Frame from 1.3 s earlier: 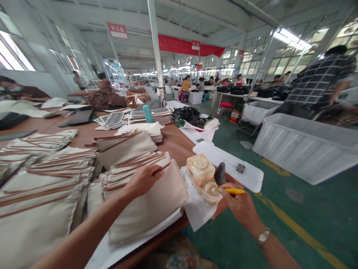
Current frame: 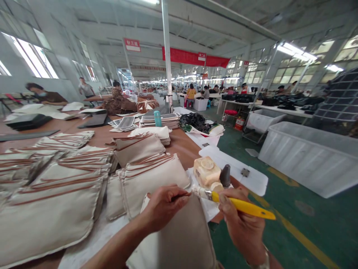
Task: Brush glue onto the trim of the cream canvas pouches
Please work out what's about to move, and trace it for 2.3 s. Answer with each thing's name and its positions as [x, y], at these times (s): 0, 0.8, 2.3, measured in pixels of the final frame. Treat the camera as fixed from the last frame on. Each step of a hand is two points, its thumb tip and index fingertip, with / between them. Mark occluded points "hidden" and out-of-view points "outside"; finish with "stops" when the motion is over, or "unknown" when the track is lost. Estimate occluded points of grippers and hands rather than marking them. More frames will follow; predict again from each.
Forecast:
yellow-handled glue brush: [234, 203] [279, 206] [272, 211]
cream canvas pouch with brown trim: [173, 235] [142, 205] [147, 219]
left hand: [188, 197]/[190, 203] [195, 236]/[203, 228] [155, 181]/[153, 181]
right hand: [227, 197]/[224, 198] [267, 195]/[263, 200] [272, 200]/[270, 205]

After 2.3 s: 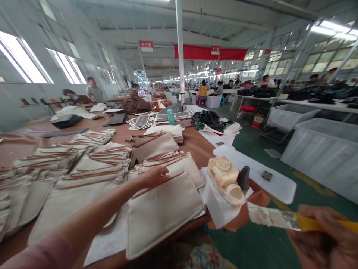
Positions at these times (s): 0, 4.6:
yellow-handled glue brush: [308, 223] [270, 203]
cream canvas pouch with brown trim: [163, 213] [76, 222]
cream canvas pouch with brown trim: [178, 167] [194, 238]
left hand: [171, 177]/[168, 177] [205, 205]/[209, 203]
right hand: [309, 211]/[304, 216] [253, 195]/[246, 193]

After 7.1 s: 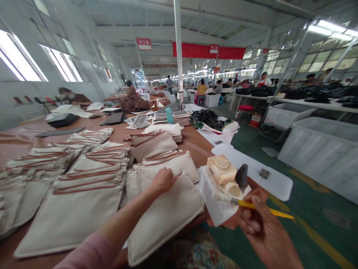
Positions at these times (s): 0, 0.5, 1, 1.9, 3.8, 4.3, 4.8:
yellow-handled glue brush: [252, 206] [246, 191] [244, 201] [270, 203] hidden hidden hidden
cream canvas pouch with brown trim: [167, 217] [169, 218] [184, 243] [179, 231] [70, 222] stops
cream canvas pouch with brown trim: [172, 166] [172, 166] [172, 166] [172, 166] [172, 166] [174, 174] [185, 183]
left hand: [177, 177]/[173, 176] [187, 185]/[187, 188] [202, 208]/[203, 208] [197, 217]/[198, 218] [136, 182]/[139, 171] [183, 157]/[180, 154] [195, 167]/[196, 168]
right hand: [253, 200]/[248, 203] [242, 185]/[242, 189] [229, 195]/[230, 196] [261, 193]/[262, 199] unknown

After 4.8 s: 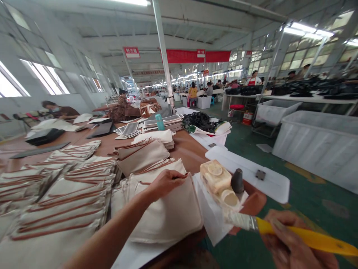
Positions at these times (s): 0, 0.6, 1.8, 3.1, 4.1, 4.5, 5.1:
yellow-handled glue brush: hidden [276, 259] outside [241, 199] [256, 236] [243, 255] [262, 241]
cream canvas pouch with brown trim: [167, 209] outside [165, 224] [120, 250] [153, 259] outside outside
left hand: [185, 180]/[187, 180] [191, 241]/[199, 241] outside [149, 193]/[146, 193] [170, 208]/[172, 213] [180, 235]/[180, 239] [180, 252]/[182, 254]

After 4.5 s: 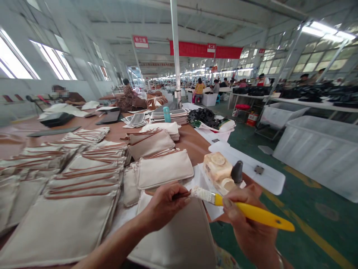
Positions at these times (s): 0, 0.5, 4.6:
yellow-handled glue brush: [241, 208] [256, 202] hidden
cream canvas pouch with brown trim: [176, 235] [173, 231] [50, 247]
cream canvas pouch with brown trim: [166, 170] [166, 170] [153, 228]
left hand: [190, 199]/[188, 203] [190, 208]/[191, 212] [164, 215]/[161, 213]
right hand: [227, 199]/[228, 202] [241, 193]/[241, 196] unknown

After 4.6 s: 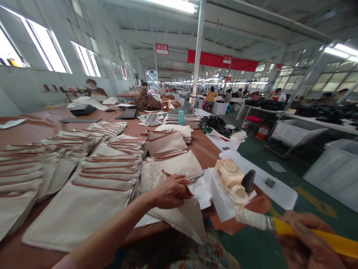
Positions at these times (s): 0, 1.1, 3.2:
yellow-handled glue brush: hidden [247, 203] [289, 212]
cream canvas pouch with brown trim: [179, 209] [191, 212] [171, 214]
left hand: [182, 204]/[180, 201] [204, 194]/[205, 198] [186, 177]/[179, 178]

